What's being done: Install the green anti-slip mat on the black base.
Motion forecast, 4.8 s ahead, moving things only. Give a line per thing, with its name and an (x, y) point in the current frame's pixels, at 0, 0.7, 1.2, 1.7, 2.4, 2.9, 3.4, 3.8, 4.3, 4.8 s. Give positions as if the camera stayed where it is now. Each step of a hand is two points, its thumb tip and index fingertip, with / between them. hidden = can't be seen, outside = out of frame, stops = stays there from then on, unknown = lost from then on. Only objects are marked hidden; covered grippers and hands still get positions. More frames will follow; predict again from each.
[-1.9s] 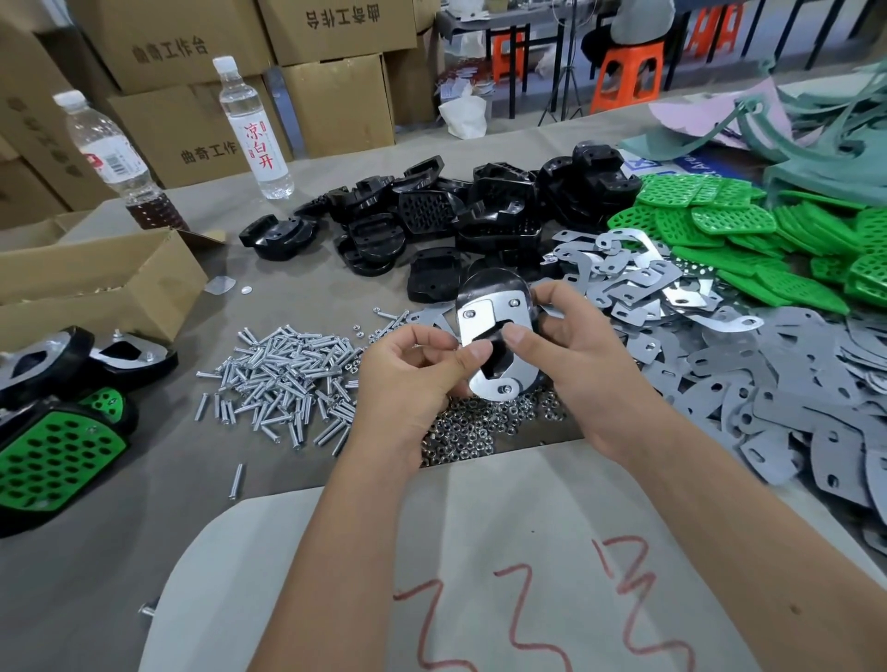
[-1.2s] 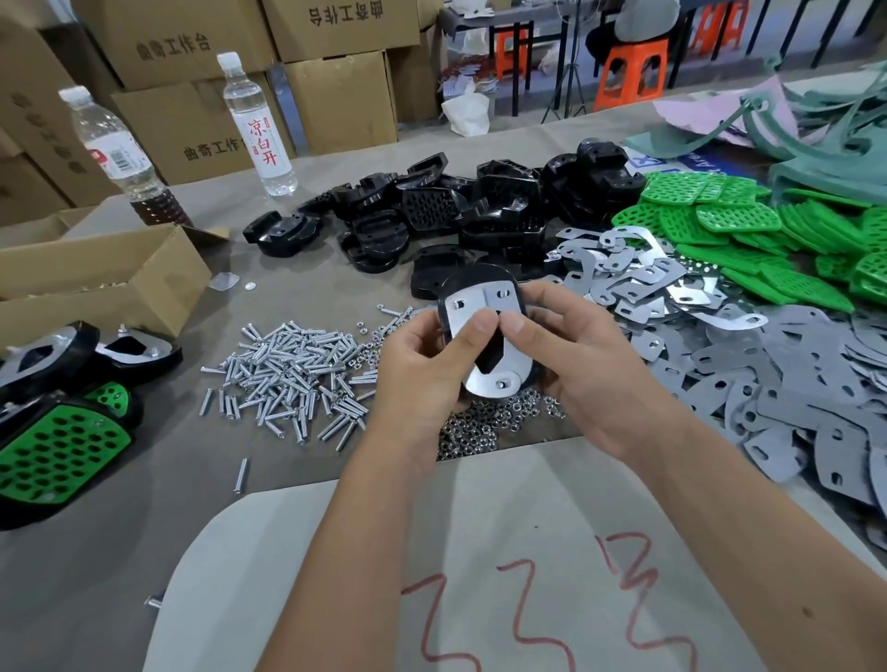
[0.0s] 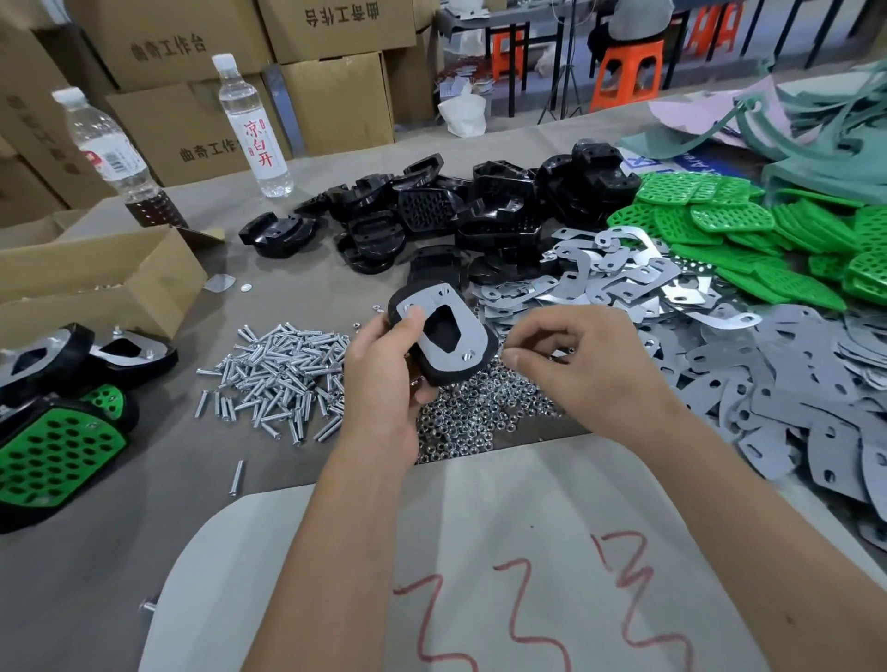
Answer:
black base with green mat: (441, 331) (481, 354) (484, 366) (494, 359) (485, 354) (474, 364) (421, 343) (404, 337) (417, 339) (483, 377)
silver metal bracket: (443, 327) (488, 360) (491, 369) (498, 362) (489, 355) (479, 369) (429, 342) (404, 329) (418, 332) (487, 378)
small steel nut: (503, 352) (505, 322) (500, 328) (497, 320) (499, 318) (485, 323) (432, 307) (405, 302) (422, 303) hidden
small steel nut: hidden hidden hidden hidden hidden hidden hidden hidden (492, 380) (508, 329)
left hand: (425, 316)/(436, 310) (477, 332)/(487, 324) (481, 339)/(496, 335) (485, 329)/(501, 318) (476, 329)/(488, 326) (479, 325)/(470, 336) (415, 313)/(421, 329) (378, 328)/(383, 326) (389, 326)/(396, 328) (470, 343)/(490, 353)
right hand: (509, 358)/(510, 360) (514, 327)/(508, 320) (513, 329)/(500, 325) (501, 318)/(503, 308) (513, 312)/(518, 320) (490, 313)/(513, 339) (484, 370)/(507, 368) (486, 408)/(501, 400) (494, 382)/(494, 383) (506, 338)/(511, 324)

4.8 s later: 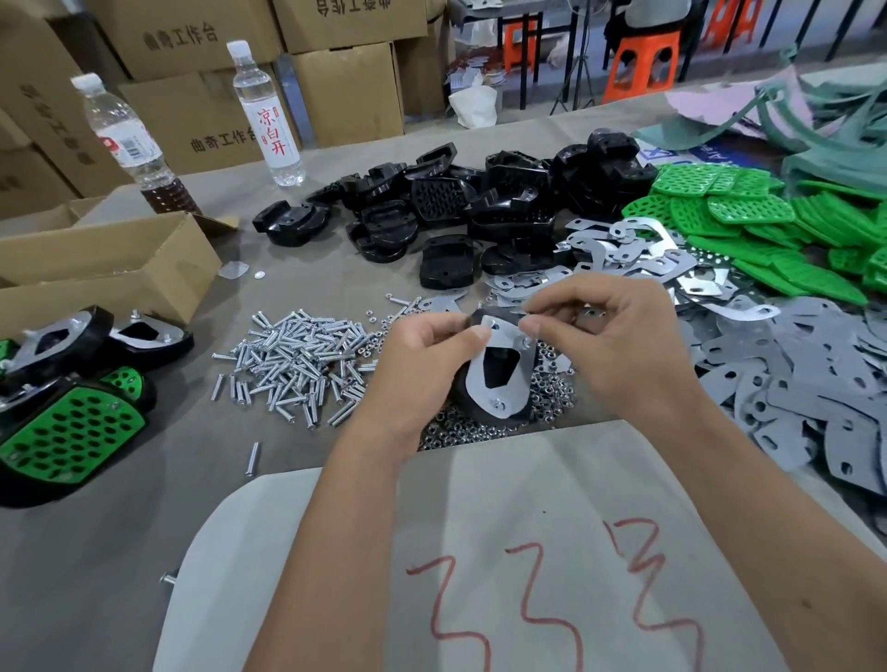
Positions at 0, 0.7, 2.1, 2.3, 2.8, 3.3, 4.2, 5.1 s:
black base with green mat: (496, 364) (507, 393) (509, 369) stops
silver metal bracket: (500, 366) (511, 390) (513, 374) stops
small steel nut: (523, 317) (501, 340) (504, 330) (505, 328) (502, 327) (500, 331) stops
left hand: (484, 331)/(504, 340) (491, 361)/(517, 364) (507, 355)/(505, 346) (507, 353)/(508, 341) (503, 354)/(505, 341) stops
right hand: (520, 326)/(526, 312) (511, 350)/(502, 337) (507, 335)/(511, 320) (507, 337)/(512, 326) (504, 336)/(503, 323) (504, 338)/(497, 327) (506, 332)/(492, 321) (497, 331)/(508, 325)

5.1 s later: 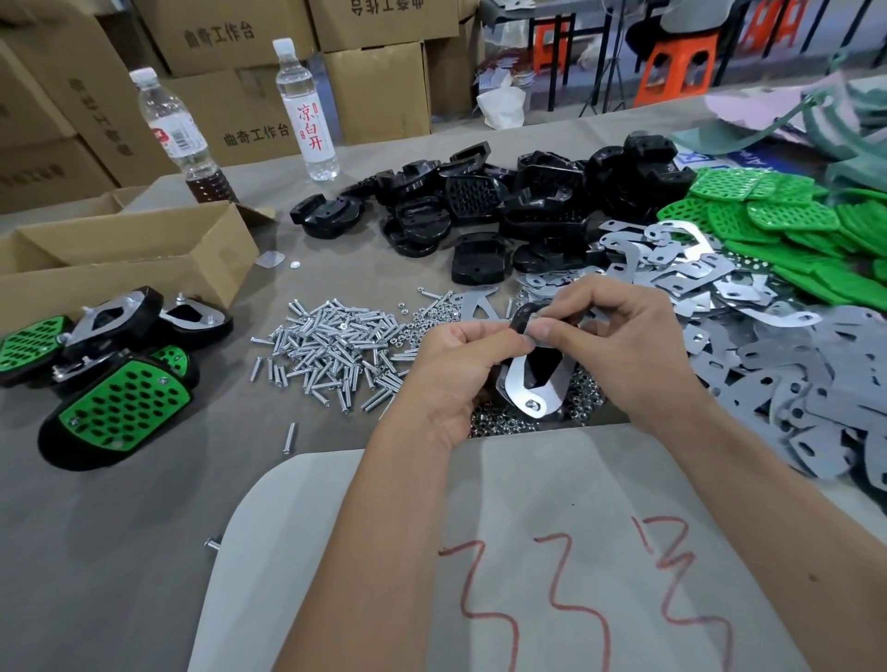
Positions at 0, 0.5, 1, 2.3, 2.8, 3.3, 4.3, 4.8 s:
black base with green mat: (536, 364) (536, 362) (532, 364) (528, 356) (533, 359) (534, 366) (542, 342) (531, 357)
left hand: (530, 347)/(532, 339) (529, 348)/(535, 341) (526, 347)/(530, 341) (521, 342)/(526, 336) (526, 343)/(530, 339) (529, 349)/(527, 348) (558, 328)/(544, 324) (539, 324)/(521, 341)
right hand: (532, 325)/(544, 320) (531, 325)/(539, 323) (537, 329)/(533, 316) (549, 313)/(551, 319) (544, 318)/(549, 322) (533, 331)/(534, 320) (558, 291)/(570, 320) (544, 303)/(554, 322)

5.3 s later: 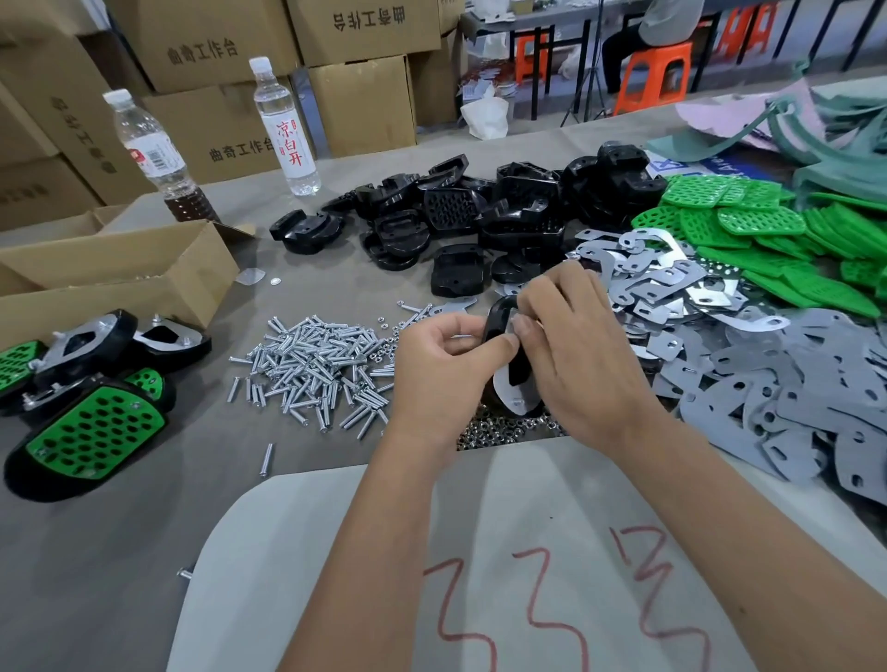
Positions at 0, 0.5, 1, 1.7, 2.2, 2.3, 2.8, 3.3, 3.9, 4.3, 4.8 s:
black base with green mat: (513, 358) (512, 365) (449, 339) (444, 322) (474, 316) (473, 315) (465, 308) (471, 313) (485, 321) (477, 323) (468, 321)
silver metal bracket: (517, 371) (517, 380) (453, 336) (440, 310) (481, 313) (480, 311) (474, 308) (476, 313) (489, 318) (481, 319) (471, 318)
small steel nut: hidden hidden hidden (450, 282) (484, 280) (481, 279) (473, 275) (481, 280) (495, 289) (484, 289) (470, 290)
small steel nut: hidden hidden hidden (415, 296) (453, 296) (451, 295) (445, 293) (450, 294) (464, 302) (453, 302) (439, 306)
small steel nut: hidden hidden hidden (519, 335) (498, 341) (496, 342) (503, 340) (496, 341) (501, 350) (499, 349) (495, 342)
left hand: (516, 339)/(511, 332) (518, 338)/(509, 343) (435, 324)/(437, 331) (413, 302)/(440, 311) (483, 321)/(459, 308) (491, 336)/(457, 310) (488, 336)/(485, 326) (486, 333)/(486, 334) (491, 341)/(486, 358) (485, 334)/(481, 345) (477, 334)/(476, 342)
right hand: (525, 310)/(532, 325) (527, 308)/(537, 330) (493, 368)/(522, 366) (522, 339)/(530, 337) (495, 348)/(500, 340) (497, 347)/(500, 339) (503, 347)/(507, 343) (502, 348)/(495, 335) (493, 358)/(513, 359) (503, 348)/(523, 353) (529, 301)/(542, 370)

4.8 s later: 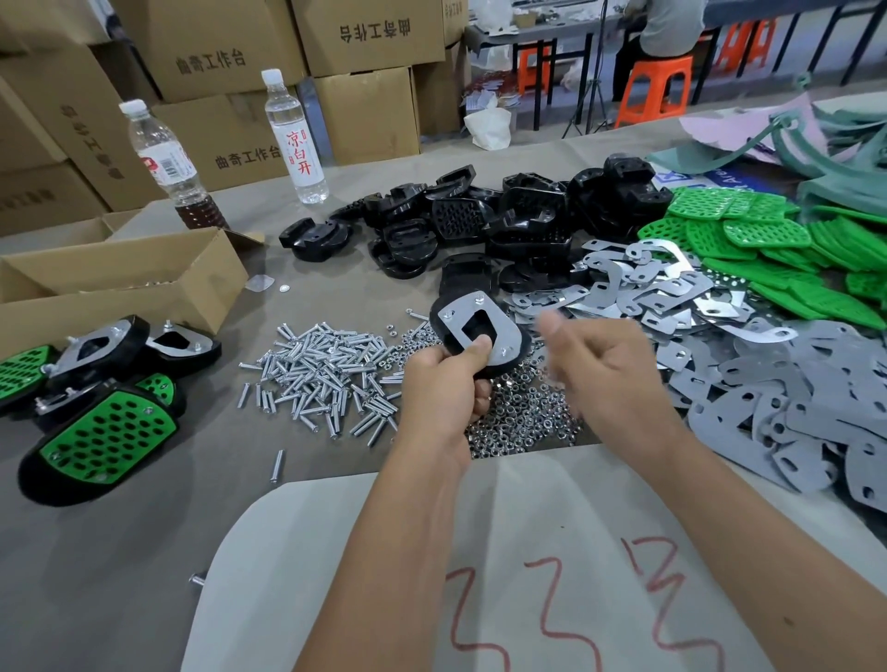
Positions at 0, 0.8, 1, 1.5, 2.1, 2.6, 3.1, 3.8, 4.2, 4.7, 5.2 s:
black base with green mat: (478, 330) (495, 336) (489, 333) (486, 337) (481, 334) (484, 337) (493, 326) (494, 341) (527, 330) (537, 326) (532, 314)
silver metal bracket: (481, 327) (504, 328) (499, 327) (496, 330) (491, 326) (493, 328) (503, 321) hidden hidden hidden hidden
left hand: (487, 342)/(486, 351) (495, 328)/(484, 362) (490, 328)/(481, 361) (490, 329)/(480, 363) (486, 326)/(474, 362) (491, 329)/(475, 363) (494, 322)/(486, 362) (445, 300)/(475, 350) (511, 320)/(502, 298) (521, 322)/(514, 294) (457, 302)/(495, 341)
right hand: (541, 311)/(552, 379) (520, 340)/(547, 373) (517, 351)/(539, 372) (519, 351)/(537, 367) (511, 347)/(532, 363) (510, 349)/(532, 366) (514, 347)/(535, 361) (496, 354)/(504, 334) (544, 312)/(534, 303) (546, 315)/(551, 311) (528, 326)/(544, 311)

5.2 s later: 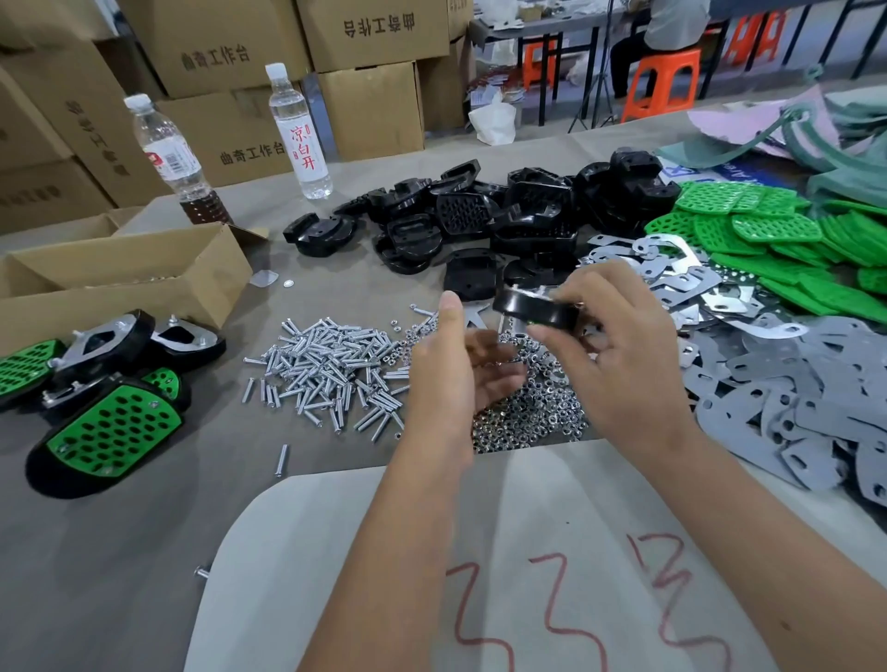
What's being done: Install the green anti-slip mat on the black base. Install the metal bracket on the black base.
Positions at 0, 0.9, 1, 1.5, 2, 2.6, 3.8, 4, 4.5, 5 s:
black base with green mat: (538, 309) (485, 320) (484, 326) (492, 325) (493, 325) (514, 311) (99, 399) (100, 408) (100, 408) hidden
bare black plastic base: (471, 274) (471, 274) (471, 274) (471, 274) (471, 274) (471, 274) (471, 274) (471, 274) (473, 250) (667, 277)
left hand: (462, 297)/(499, 336) (535, 354)/(524, 329) (532, 359)/(524, 330) (512, 339)/(518, 325) (523, 334)/(522, 333) (463, 293)/(471, 331) (116, 434)/(51, 418) (276, 351)/(251, 320) (421, 300)/(414, 278) (652, 272)/(616, 282)
right hand: (533, 321)/(550, 306) (541, 323)/(552, 331) (541, 323)/(553, 334) (545, 315)/(561, 351) (550, 322)/(564, 355) (543, 320)/(539, 331) (196, 397)/(168, 379) (364, 299)/(352, 303) (463, 249)/(480, 259) (753, 247)/(758, 217)

